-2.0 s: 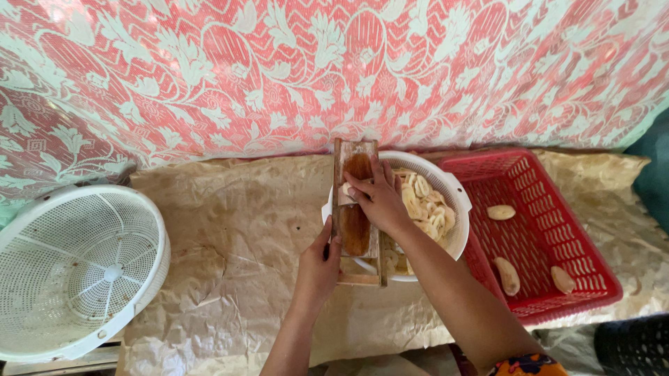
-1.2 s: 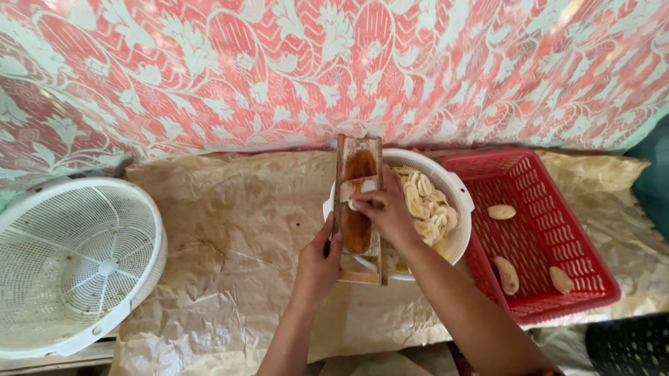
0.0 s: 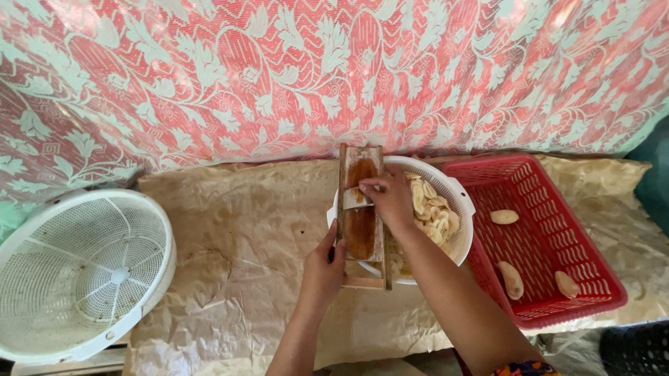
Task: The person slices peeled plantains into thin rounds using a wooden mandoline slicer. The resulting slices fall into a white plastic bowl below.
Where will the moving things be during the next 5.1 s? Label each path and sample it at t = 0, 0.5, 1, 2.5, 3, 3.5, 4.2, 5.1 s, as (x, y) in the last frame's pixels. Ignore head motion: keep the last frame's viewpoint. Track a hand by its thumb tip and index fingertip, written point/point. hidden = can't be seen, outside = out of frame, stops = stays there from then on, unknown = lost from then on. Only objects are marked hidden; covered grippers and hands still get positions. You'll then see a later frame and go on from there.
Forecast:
wooden mandoline slicer: (363, 216) (361, 217) (367, 215) (362, 213) (364, 221) (354, 204) (356, 214) (366, 207)
peeled plantain: (511, 280) (511, 280) hidden (377, 240) (400, 190) (446, 269) (384, 250) (377, 230)
left hand: (344, 240)/(335, 219) (341, 243)/(334, 221) (346, 243)/(339, 222) (347, 245)/(338, 226) (340, 244)/(340, 228) (314, 227)/(327, 214) (343, 245)/(330, 224) (353, 236)/(341, 216)
right hand: (363, 186)/(365, 179) (367, 163)/(380, 159) (431, 175)/(431, 168) (373, 249)/(379, 225) (395, 192)/(406, 173) (438, 272)/(459, 258) (380, 255)/(385, 229) (378, 238)/(381, 217)

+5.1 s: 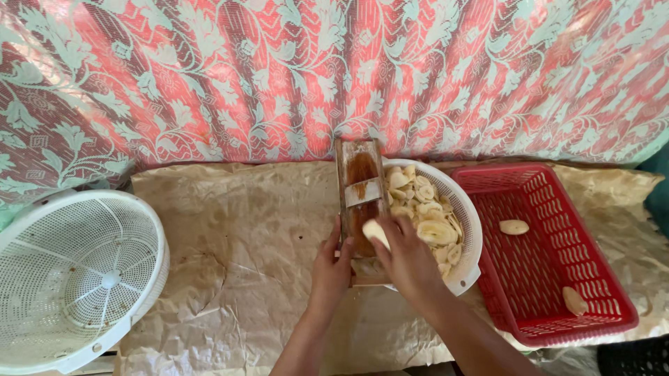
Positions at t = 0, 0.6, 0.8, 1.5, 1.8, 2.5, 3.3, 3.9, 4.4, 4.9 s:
peeled plantain: (375, 233) (377, 248) (365, 171) (358, 194) (361, 225) (359, 182) (358, 187) (361, 190) (355, 167) (357, 185)
right hand: (376, 243)/(380, 220) (375, 250)/(381, 229) (362, 178)/(370, 162) (356, 201)/(359, 185) (365, 236)/(365, 216) (361, 187)/(364, 172) (359, 194)/(364, 180) (362, 198)/(366, 182) (357, 178)/(362, 163) (360, 196)/(363, 180)

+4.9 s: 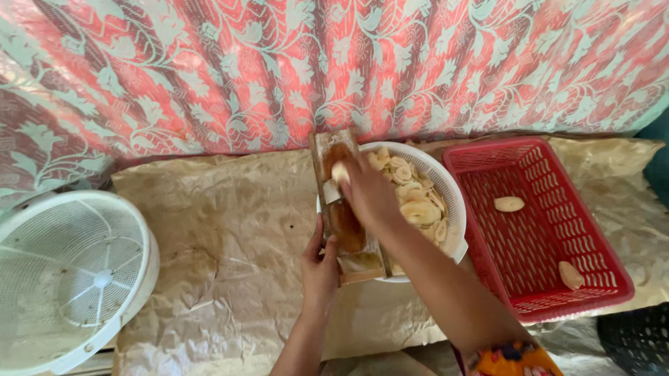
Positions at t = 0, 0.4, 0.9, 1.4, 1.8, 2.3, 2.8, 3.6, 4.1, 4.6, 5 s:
peeled plantain: (341, 172) (357, 239) (341, 213) (335, 178) (344, 176) (349, 236) (349, 232) (339, 182) (345, 227) (345, 225) (325, 158)
right hand: (344, 183)/(347, 167) (359, 243)/(359, 222) (347, 224)/(344, 201) (338, 187)/(341, 166) (350, 189)/(351, 169) (355, 250)/(355, 227) (354, 246)/(353, 223) (344, 193)/(346, 177) (348, 241)/(349, 223) (352, 239)/(347, 218) (327, 165)/(326, 149)

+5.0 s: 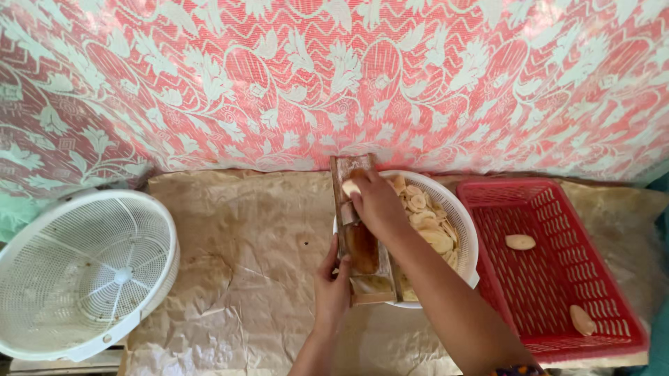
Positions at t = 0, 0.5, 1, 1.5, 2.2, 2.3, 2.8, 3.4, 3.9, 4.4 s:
peeled plantain: (350, 187) (349, 177) (349, 203) (353, 238) (345, 189) (345, 181) (350, 184) (344, 186) (353, 211) (349, 246)
right hand: (352, 194)/(352, 179) (351, 186)/(348, 174) (353, 214)/(353, 200) (362, 248)/(359, 232) (349, 196)/(351, 186) (349, 189)/(346, 176) (353, 191)/(352, 177) (350, 200)/(346, 187) (364, 224)/(359, 209) (354, 261)/(349, 246)

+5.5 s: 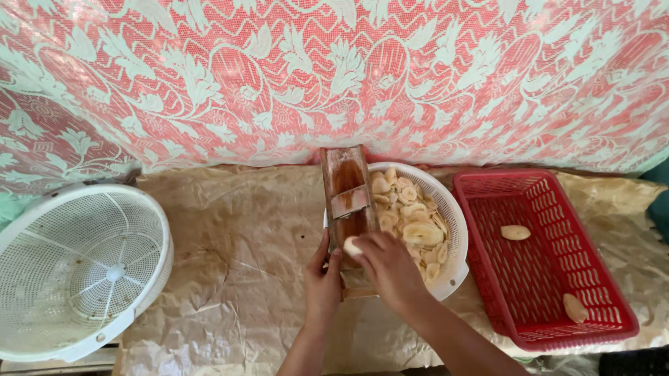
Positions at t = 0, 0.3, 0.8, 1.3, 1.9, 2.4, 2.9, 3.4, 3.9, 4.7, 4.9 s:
wooden mandoline slicer: (350, 219) (350, 223) (352, 221) (348, 219) (349, 221) (350, 222) (349, 220) (352, 230) (329, 218) (330, 245) (338, 240)
white plastic bowl of plantain slices: (398, 231) (398, 231) (398, 231) (398, 231) (398, 231) (398, 231) (398, 231) (397, 228) (386, 238) (378, 240) (385, 243)
peeled plantain: (352, 247) (340, 179) (341, 182) (341, 222) (342, 215) (348, 246) (347, 244) (352, 191) (333, 176) (330, 202) (339, 199)
left hand: (337, 253)/(329, 232) (337, 251)/(326, 230) (339, 252)/(327, 230) (336, 253)/(328, 232) (336, 254)/(327, 231) (336, 254)/(327, 232) (337, 254)/(328, 233) (328, 258)/(324, 237) (299, 253)/(297, 233) (303, 278)/(299, 256) (313, 271)/(309, 249)
right hand: (359, 254)/(352, 237) (343, 183)/(343, 176) (346, 191)/(342, 183) (347, 229)/(338, 217) (351, 225)/(343, 215) (355, 255)/(346, 240) (354, 252)/(347, 238) (422, 179)/(428, 163) (449, 241)/(451, 235) (396, 181)/(397, 167) (418, 193)/(420, 182)

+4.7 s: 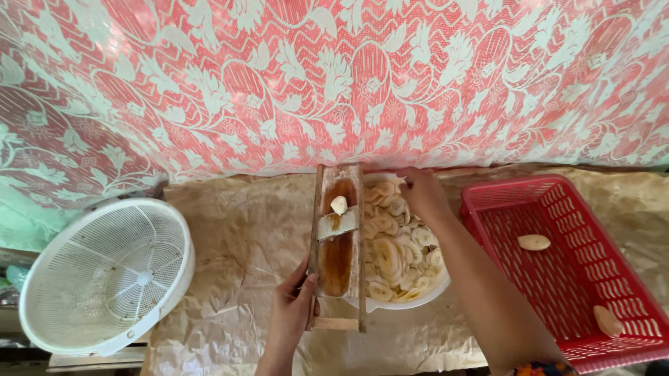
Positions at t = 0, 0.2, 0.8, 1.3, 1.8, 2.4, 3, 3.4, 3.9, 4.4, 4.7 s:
wooden mandoline slicer: (339, 244) (347, 240) (355, 240) (356, 247) (362, 248) (363, 247) stops
peeled plantain: (339, 205) (347, 201) (347, 220) (348, 227) (353, 225) (351, 230) (352, 241) (356, 209) (359, 226) (359, 265) (363, 283)
left hand: (314, 275)/(310, 256) (324, 269)/(320, 250) (337, 264)/(328, 245) (336, 266)/(330, 244) (342, 272)/(333, 248) stops
right hand: (402, 184)/(403, 171) (423, 193)/(425, 183) (353, 223)/(347, 212) (360, 249)/(360, 235) (378, 256)/(369, 246) (361, 236)/(352, 217) (351, 250)/(352, 234) (357, 216)/(357, 201) (363, 240)/(365, 235) (366, 281)/(364, 266) (372, 306)/(368, 285)

